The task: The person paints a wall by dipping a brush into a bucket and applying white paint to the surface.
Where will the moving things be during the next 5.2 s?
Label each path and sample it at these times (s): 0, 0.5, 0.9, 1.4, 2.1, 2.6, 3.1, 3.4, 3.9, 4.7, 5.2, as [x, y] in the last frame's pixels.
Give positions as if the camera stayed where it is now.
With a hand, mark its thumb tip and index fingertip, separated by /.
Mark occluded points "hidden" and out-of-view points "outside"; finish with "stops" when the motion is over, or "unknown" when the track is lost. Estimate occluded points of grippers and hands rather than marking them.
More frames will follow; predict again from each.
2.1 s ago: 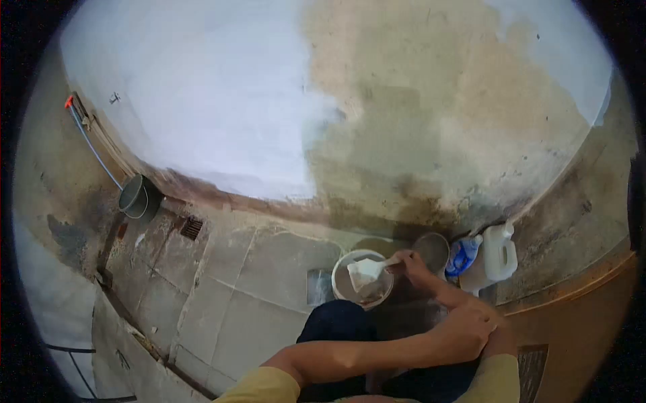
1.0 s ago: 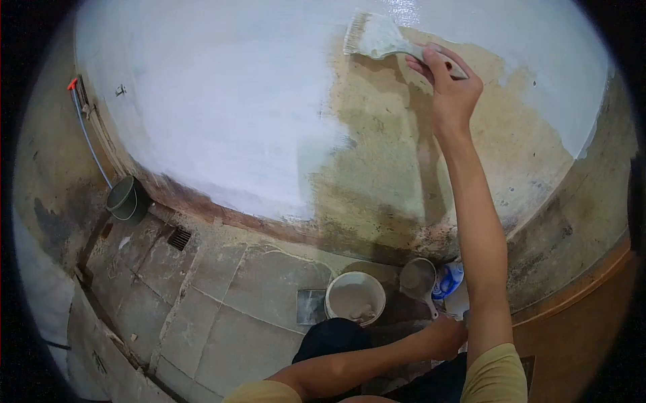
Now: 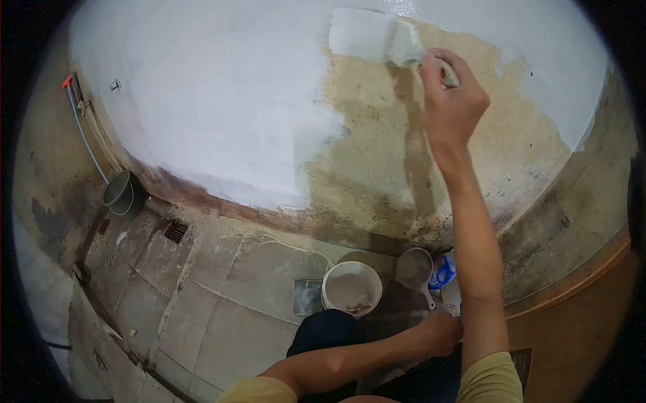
wide white paintbrush: [410, 46] [348, 38] [474, 72] [337, 28] [354, 29] [516, 85] [351, 52] [505, 125] [354, 271] [343, 282] [341, 289]
left hand: [444, 340]/[450, 332] [457, 343]/[468, 331] [444, 349]/[450, 341] [471, 340]/[478, 332] [444, 356]/[459, 349] [428, 360]/[431, 358] [435, 359]/[444, 354] [423, 362]/[426, 358] [426, 376]/[424, 371] [423, 372]/[419, 373] [424, 369]/[420, 369]
right hand: [428, 55]/[431, 50] [363, 36]/[369, 35] [498, 83]/[499, 80] [351, 24]/[355, 22] [378, 28]/[378, 25] [548, 106]/[546, 103] [373, 56]/[376, 52] [528, 148]/[527, 143] [363, 258]/[364, 252] [340, 285]/[340, 274] [347, 291]/[343, 290]

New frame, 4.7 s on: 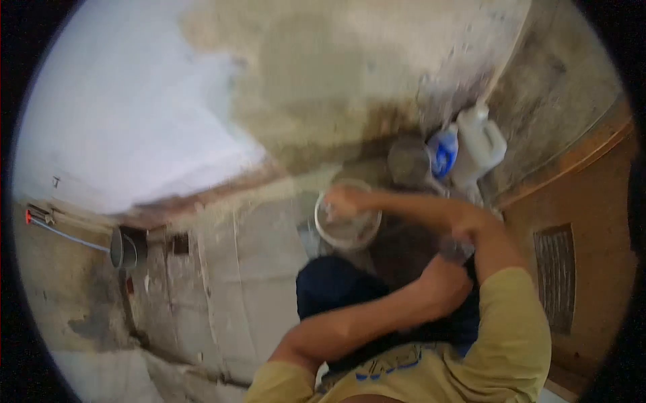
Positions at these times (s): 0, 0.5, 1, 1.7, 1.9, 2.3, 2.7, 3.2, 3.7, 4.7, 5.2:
wide white paintbrush: [333, 212] [337, 219] [339, 207] [339, 174] [300, 87] hidden hidden hidden hidden hidden hidden
left hand: [450, 293]/[447, 294] [453, 287]/[449, 287] [450, 283]/[448, 281] [447, 301]/[452, 292] [449, 301]/[454, 293] [450, 289]/[453, 280] [446, 292]/[449, 286] [453, 283]/[453, 275] [455, 278]/[450, 270] [455, 284]/[450, 274] [458, 274]/[462, 268]
right hand: [331, 216]/[327, 204] [343, 219]/[340, 218] [342, 197]/[342, 191] [364, 144]/[362, 148] [352, 62]/[342, 67] unknown

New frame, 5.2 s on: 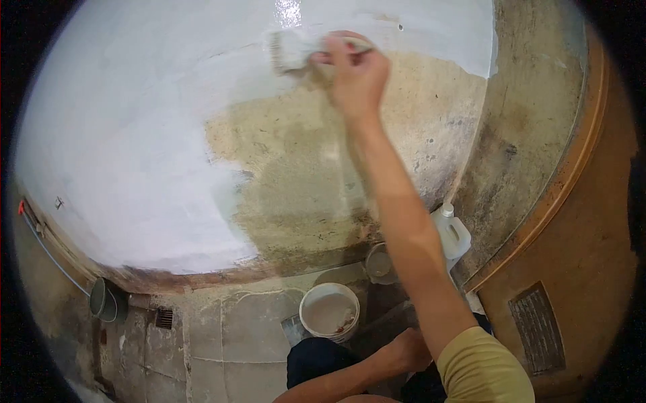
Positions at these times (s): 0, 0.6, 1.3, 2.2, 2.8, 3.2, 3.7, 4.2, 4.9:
wide white paintbrush: [300, 50] [401, 34] [478, 50] [491, 61] [434, 42] [492, 59] [463, 40] [479, 51] [512, 64]
left hand: [429, 349]/[432, 343] [428, 352]/[426, 349] [434, 357]/[426, 348] [431, 361]/[422, 353] [431, 359]/[424, 351] stops
right hand: [331, 39]/[326, 40] [396, 43]/[405, 32] [494, 47]/[492, 45] [508, 57]/[504, 57] [466, 41]/[461, 43] [499, 58]/[501, 53] [497, 45]/[492, 45] [476, 51]/[479, 47] [526, 62]/[524, 61]

